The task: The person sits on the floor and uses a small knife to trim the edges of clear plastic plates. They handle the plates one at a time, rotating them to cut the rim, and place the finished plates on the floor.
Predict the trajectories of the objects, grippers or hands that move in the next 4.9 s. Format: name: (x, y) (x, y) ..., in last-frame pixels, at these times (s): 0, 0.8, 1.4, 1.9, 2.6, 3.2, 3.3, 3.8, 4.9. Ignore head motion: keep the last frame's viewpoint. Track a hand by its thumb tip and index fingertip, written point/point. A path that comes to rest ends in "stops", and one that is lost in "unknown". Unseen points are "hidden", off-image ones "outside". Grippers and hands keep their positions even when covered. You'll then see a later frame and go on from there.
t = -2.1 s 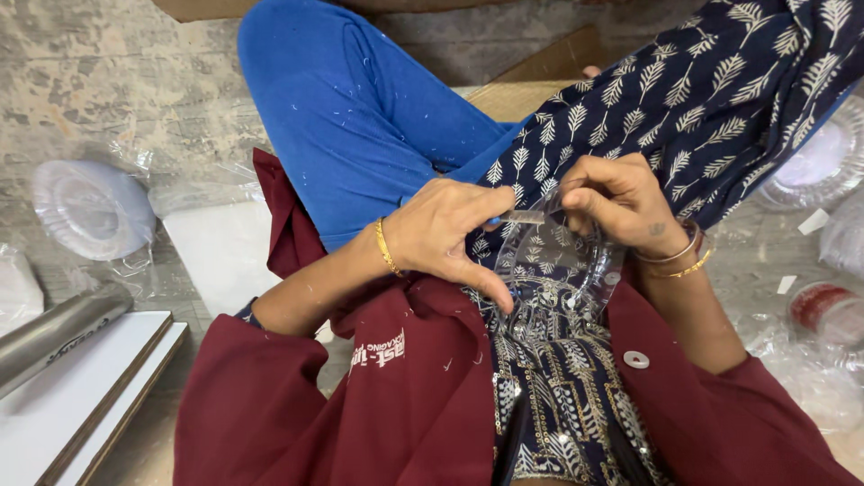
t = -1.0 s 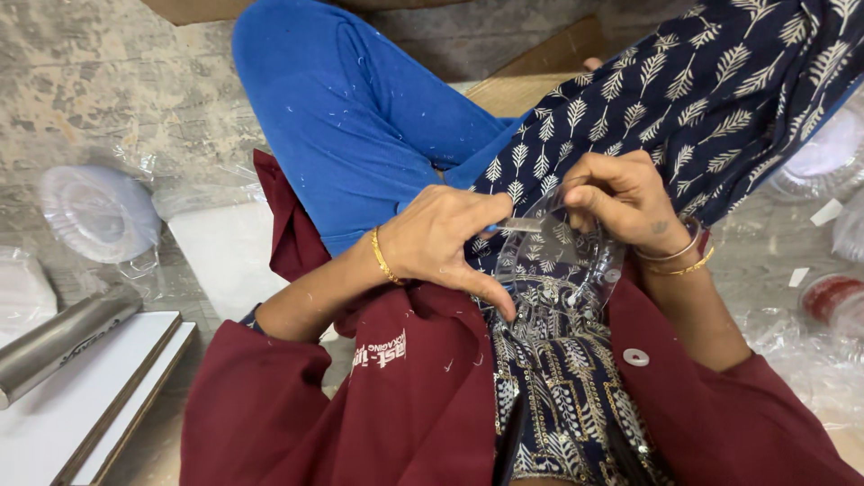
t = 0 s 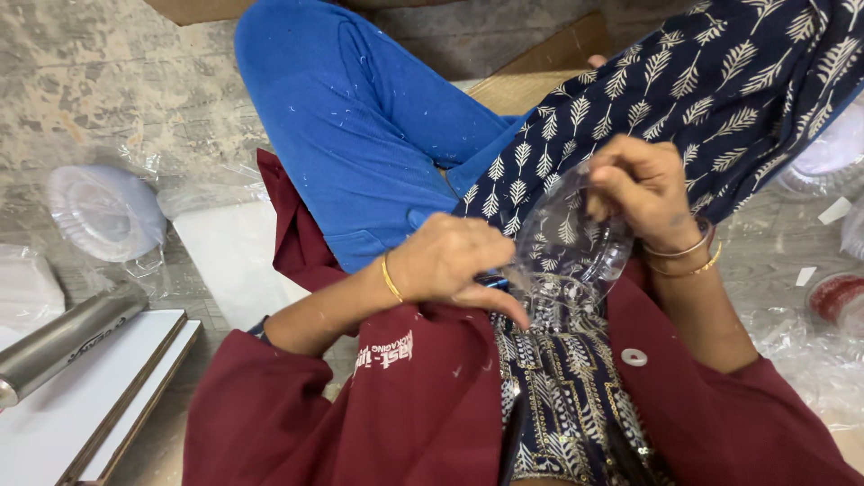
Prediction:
small blue-handled knife: (508, 270) (504, 259) (501, 229) (477, 198) (490, 172) (499, 189) (498, 197) (501, 244) (498, 252)
clear plastic plate: (572, 246) (573, 246) (568, 252) (565, 172) (560, 210) (562, 220) (563, 225) (567, 215) (568, 225)
left hand: (517, 327)/(489, 259) (519, 311)/(489, 249) (513, 309)/(487, 242) (517, 234)/(488, 197) (509, 242)/(498, 168) (510, 282)/(484, 195) (511, 284)/(479, 202) (523, 285)/(494, 239) (524, 297)/(486, 241)
right hand: (591, 171)/(591, 185) (587, 168)/(589, 182) (585, 172)/(587, 184) (621, 111)/(617, 129) (582, 150)/(590, 149) (579, 152)/(588, 162) (578, 156)/(588, 163) (586, 146)/(596, 158) (582, 155)/(592, 167)

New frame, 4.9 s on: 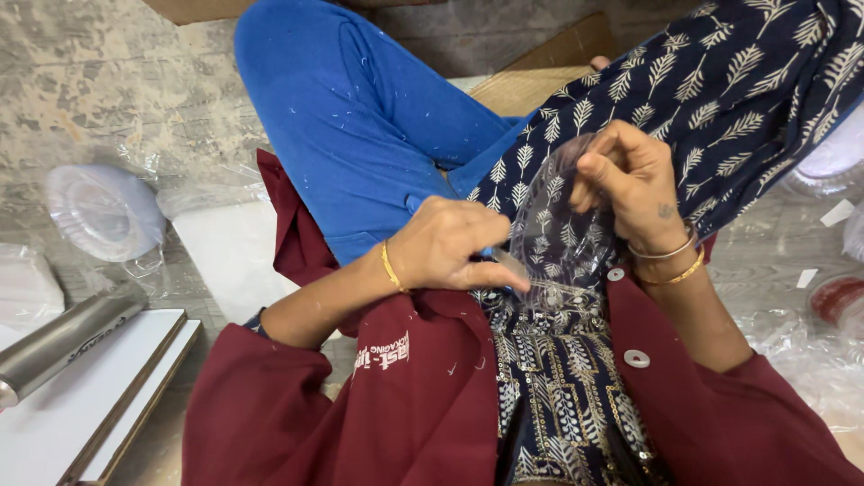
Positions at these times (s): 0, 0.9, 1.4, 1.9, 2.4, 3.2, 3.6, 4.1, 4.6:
small blue-handled knife: (497, 254) (491, 240) (506, 202) (496, 238) (518, 201) (468, 176) (463, 162) (449, 179) (326, 254)
clear plastic plate: (567, 227) (567, 235) (562, 246) (573, 242) (565, 252) (567, 169) (568, 160) (570, 186) (643, 213)
left hand: (522, 299)/(485, 243) (518, 288)/(481, 233) (509, 305)/(492, 210) (522, 293)/(486, 233) (514, 311)/(504, 206) (514, 200)/(496, 145) (495, 160)/(502, 110) (491, 169)/(489, 120) (371, 226)/(361, 208)
right hand: (582, 156)/(592, 169) (576, 166)/(585, 175) (566, 182)/(574, 184) (582, 174)/(591, 179) (566, 188)/(575, 190) (620, 116)/(620, 127) (646, 110)/(641, 111) (671, 126)/(657, 120) (801, 202)/(817, 165)

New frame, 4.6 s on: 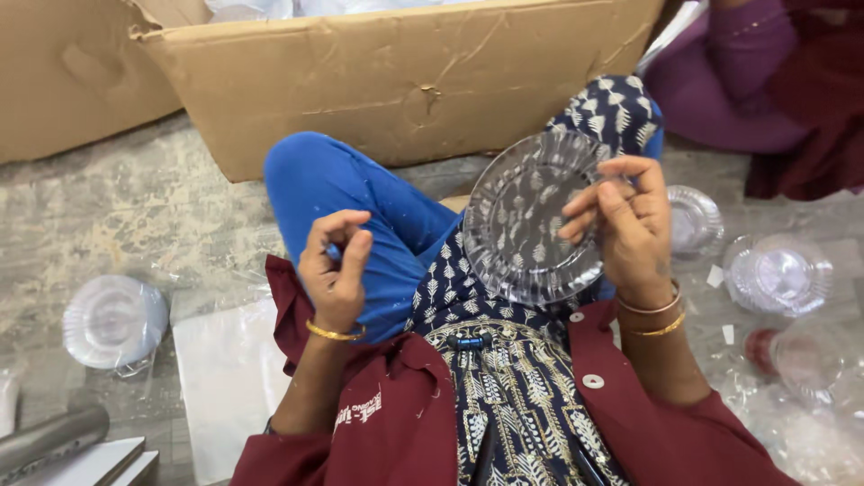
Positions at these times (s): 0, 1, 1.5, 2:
small blue-handled knife: (332, 251) (382, 184) (378, 139) (233, 143)
clear plastic plate: (540, 217) (647, 171) (624, 133) hidden
left hand: (365, 231)/(360, 216) (414, 157)/(404, 149) (413, 115)/(410, 106) (270, 120)/(265, 112)
right hand: (612, 185)/(610, 166) (690, 165)/(692, 160) (623, 154)/(650, 148) (535, 145)/(634, 98)

